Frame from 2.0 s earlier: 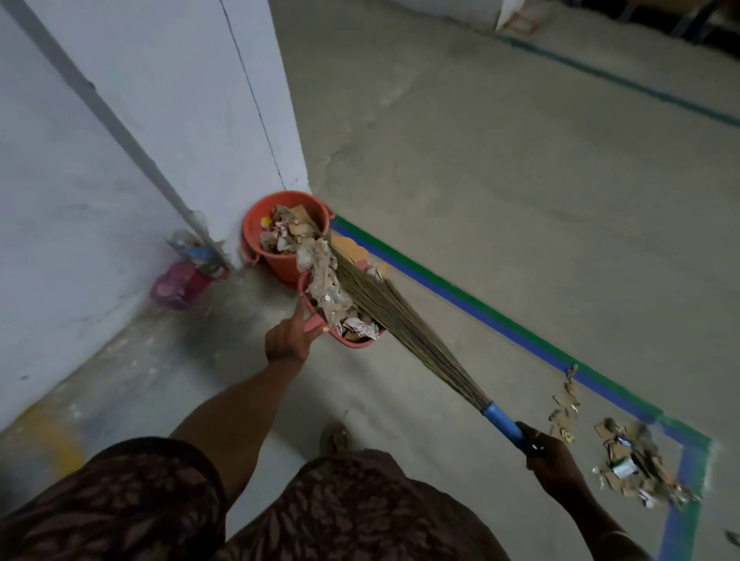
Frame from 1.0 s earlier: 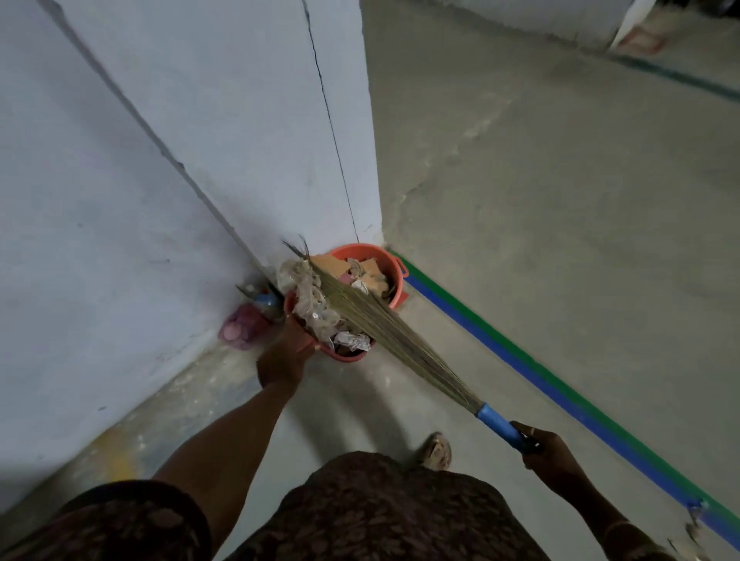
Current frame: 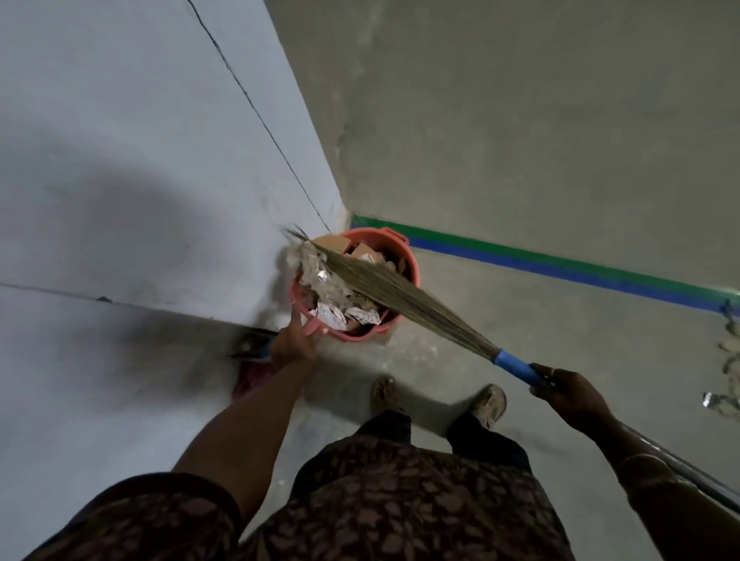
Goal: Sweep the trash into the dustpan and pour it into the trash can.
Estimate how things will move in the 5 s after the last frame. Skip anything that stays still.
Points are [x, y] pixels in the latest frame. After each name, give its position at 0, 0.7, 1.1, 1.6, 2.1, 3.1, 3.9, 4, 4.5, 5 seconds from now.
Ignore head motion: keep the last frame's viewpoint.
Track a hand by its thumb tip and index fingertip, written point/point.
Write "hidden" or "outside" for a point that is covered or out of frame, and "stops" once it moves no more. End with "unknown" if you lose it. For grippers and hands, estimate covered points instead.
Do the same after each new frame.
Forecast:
pink plastic dustpan: [338, 298] [336, 304] [330, 304] [330, 301] [328, 314] [389, 337] [467, 345] [477, 344] [508, 363] [635, 372]
grass broom with blue and metal handle: [486, 352] [502, 361] [478, 390] [497, 373] [485, 390] [453, 377] [591, 406] [571, 396] [584, 413] outside
bunch of crumpled paper, plastic and cardboard trash: [338, 286] [360, 287] [367, 274] stops
left hand: [323, 329]/[295, 305] [314, 320]/[298, 314] [303, 316]/[298, 314] [308, 310]/[289, 286] [297, 312]/[289, 302] [362, 357]/[344, 326] [433, 356]/[429, 315] [446, 356]/[438, 319] [477, 380]/[471, 338] [594, 383]/[594, 346]
right hand: [532, 395]/[533, 369] [536, 410]/[546, 388] [519, 442]/[523, 412] [530, 427]/[534, 400] [517, 441]/[523, 419] [451, 401]/[458, 401] [564, 432]/[584, 429] [556, 439]/[573, 423] [565, 432]/[574, 433] [721, 503]/outside

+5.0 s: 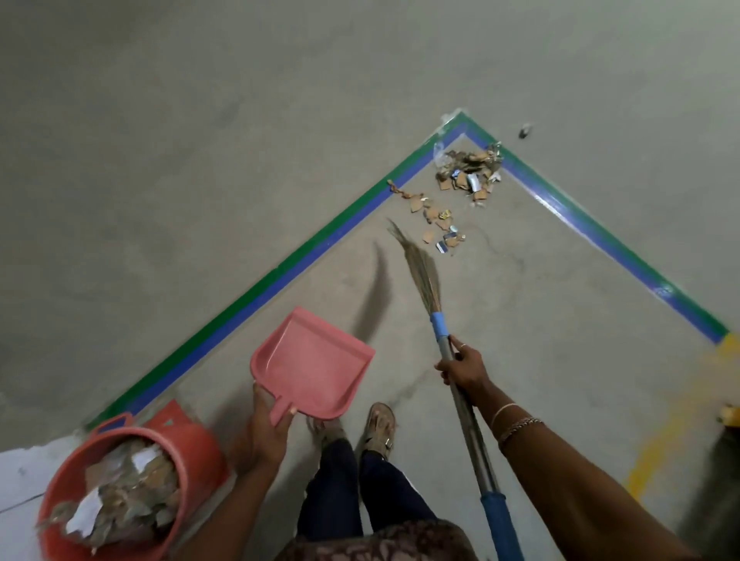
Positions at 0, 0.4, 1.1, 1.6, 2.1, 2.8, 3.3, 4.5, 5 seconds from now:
pink plastic dustpan: [311, 364] [337, 298] [370, 218] [403, 219] [443, 199] [402, 204] [429, 210] [456, 217] [487, 189]
grass broom with blue and metal handle: [438, 322] [430, 301] [479, 218] [499, 242] [529, 181] [483, 185] [490, 223] [568, 218] [578, 224]
pile of cardboard scraps: [468, 174] [468, 174] [468, 174] [468, 174] [505, 109] [496, 126] [503, 122] [494, 146] [497, 148]
left hand: [291, 413]/[266, 384] [319, 330]/[289, 308] [344, 235]/[323, 213] [379, 232]/[359, 207] [420, 212]/[399, 186] [385, 216]/[359, 193] [411, 216]/[385, 193] [439, 218]/[414, 196] [471, 190]/[445, 170]
right hand: [440, 371]/[453, 341] [450, 340]/[451, 315] [484, 255]/[492, 236] [504, 268]/[512, 259] [530, 211]/[534, 203] [478, 205]/[479, 204] [502, 244]/[500, 237] [572, 248]/[576, 238] [600, 261]/[594, 242]

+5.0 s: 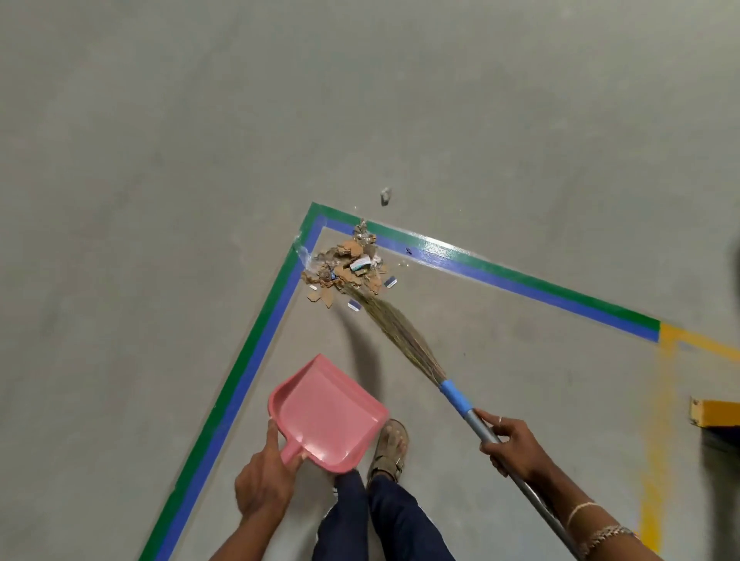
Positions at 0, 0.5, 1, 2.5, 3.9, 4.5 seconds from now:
pink plastic dustpan: [326, 414] [298, 354] [307, 313] [320, 317] [331, 300] [269, 297]
grass broom with blue and metal handle: [451, 393] [462, 300] [449, 285] [433, 224] [423, 288] [412, 243]
pile of cardboard scraps: [349, 266] [346, 259] [346, 259] [346, 259] [335, 289] [279, 286]
left hand: [303, 442]/[264, 416] [284, 384]/[244, 359] [296, 321]/[255, 323] [314, 334]/[287, 326] [334, 316]/[305, 311] [271, 323]/[228, 322]
right hand: [491, 452]/[477, 415] [484, 346]/[481, 326] [458, 312]/[462, 312] [459, 247]/[453, 241] [462, 295]/[437, 282] [461, 247]/[426, 233]

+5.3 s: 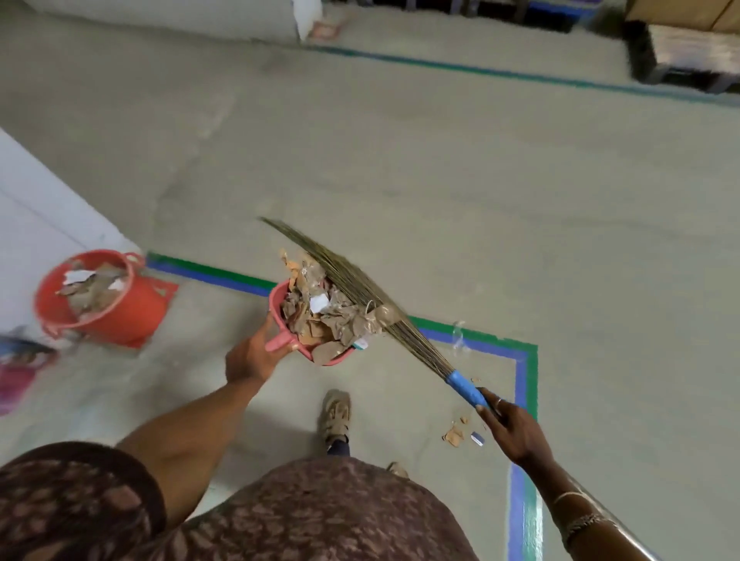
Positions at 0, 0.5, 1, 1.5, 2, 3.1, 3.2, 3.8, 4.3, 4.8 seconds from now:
pink plastic dustpan: [314, 322] [209, 376] [78, 371] outside outside outside outside outside outside outside
grass broom with blue and metal handle: [454, 378] [357, 378] [217, 358] [118, 316] [71, 263] [52, 262] [50, 263] [46, 282] [32, 299] [64, 290]
pile of cardboard scraps: [327, 312] [210, 372] [62, 365] outside outside outside outside outside stops
left hand: [299, 343]/[272, 311] [190, 405]/[148, 385] [63, 400]/[16, 387] outside outside outside outside outside outside outside
right hand: [480, 408]/[478, 389] [387, 394]/[384, 379] [237, 370]/[250, 354] [131, 320]/[158, 315] [86, 265]/[103, 262] [51, 272]/[70, 266] [47, 275]/[66, 268] [40, 292]/[60, 294] [29, 309]/[50, 299] [51, 311]/[69, 303]

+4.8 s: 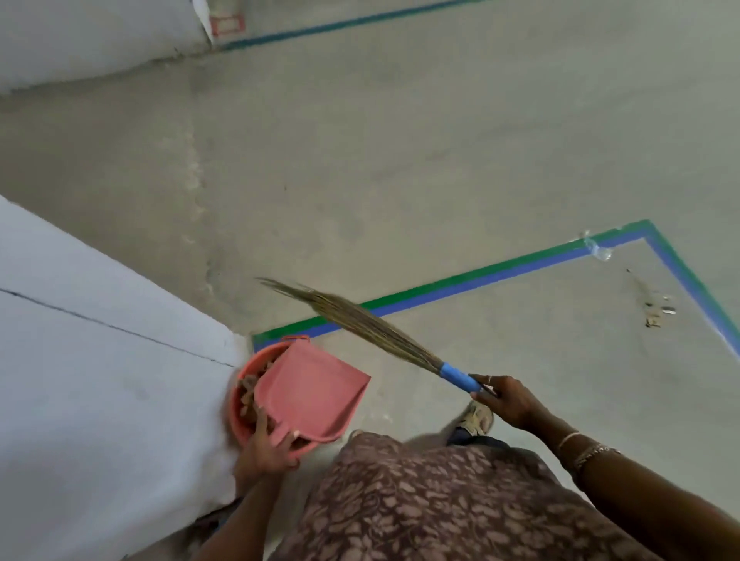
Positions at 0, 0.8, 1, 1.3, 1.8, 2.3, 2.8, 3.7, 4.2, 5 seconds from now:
pink plastic dustpan: [310, 392] [572, 290] [626, 274] [650, 243] [641, 202] [611, 205] [638, 216] [707, 234] [717, 256] outside
grass broom with blue and metal handle: [447, 371] [663, 375] [706, 395] outside [725, 257] [657, 230] [717, 273] outside outside outside
clear plastic wrapper: [597, 246] [597, 246] [597, 246] [597, 246] [597, 246] [617, 245] [706, 278] outside outside [657, 284]
few small cardboard and card scraps: [656, 315] [656, 315] [656, 315] [656, 315] [656, 315] [656, 315] [656, 315] [656, 315] [676, 314] [672, 313]
left hand: [304, 428]/[265, 408] [549, 300]/[526, 265] [604, 278]/[580, 244] [631, 246]/[607, 219] [624, 201]/[601, 181] [599, 205]/[581, 186] [629, 212]/[607, 195] [695, 226]/[676, 208] [717, 251]/[688, 226] outside/[732, 255]
right hand: [475, 395]/[468, 380] [680, 406]/[669, 400] [715, 428]/[707, 421] [739, 408]/[737, 408] [726, 275]/[723, 284] [652, 242]/[649, 244] [704, 283]/[699, 282] outside outside outside

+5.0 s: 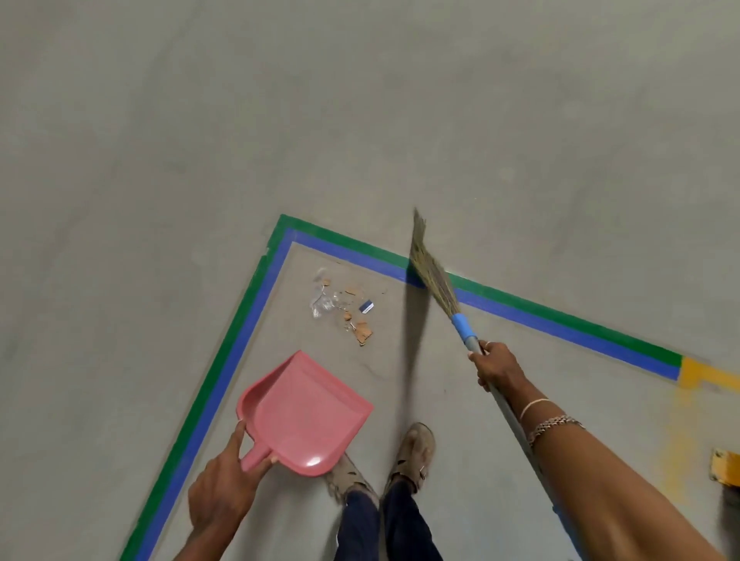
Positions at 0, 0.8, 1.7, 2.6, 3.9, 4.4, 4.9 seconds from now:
pink plastic dustpan: [303, 414] [301, 377] [280, 359] [306, 344] [315, 364] [315, 368] [303, 381]
grass broom with blue and metal handle: [461, 325] [389, 288] [458, 323] [413, 371] [430, 413] [418, 403] [426, 352]
clear plastic wrapper: [327, 300] [327, 300] [327, 300] [327, 300] [315, 360] [306, 366] [295, 378]
few small cardboard and card scraps: [361, 326] [361, 326] [361, 326] [356, 327] [335, 356] [324, 358] [315, 369]
left hand: [278, 445]/[237, 416] [290, 403]/[264, 389] [265, 381]/[247, 362] [288, 366]/[272, 342] [304, 387]/[283, 369] [301, 394]/[281, 378] [288, 414]/[267, 398]
right hand: [474, 358]/[473, 352] [420, 304]/[413, 289] [475, 359]/[481, 342] [430, 408]/[433, 388] [465, 448]/[456, 420] [442, 435]/[440, 421] [455, 383]/[453, 363]

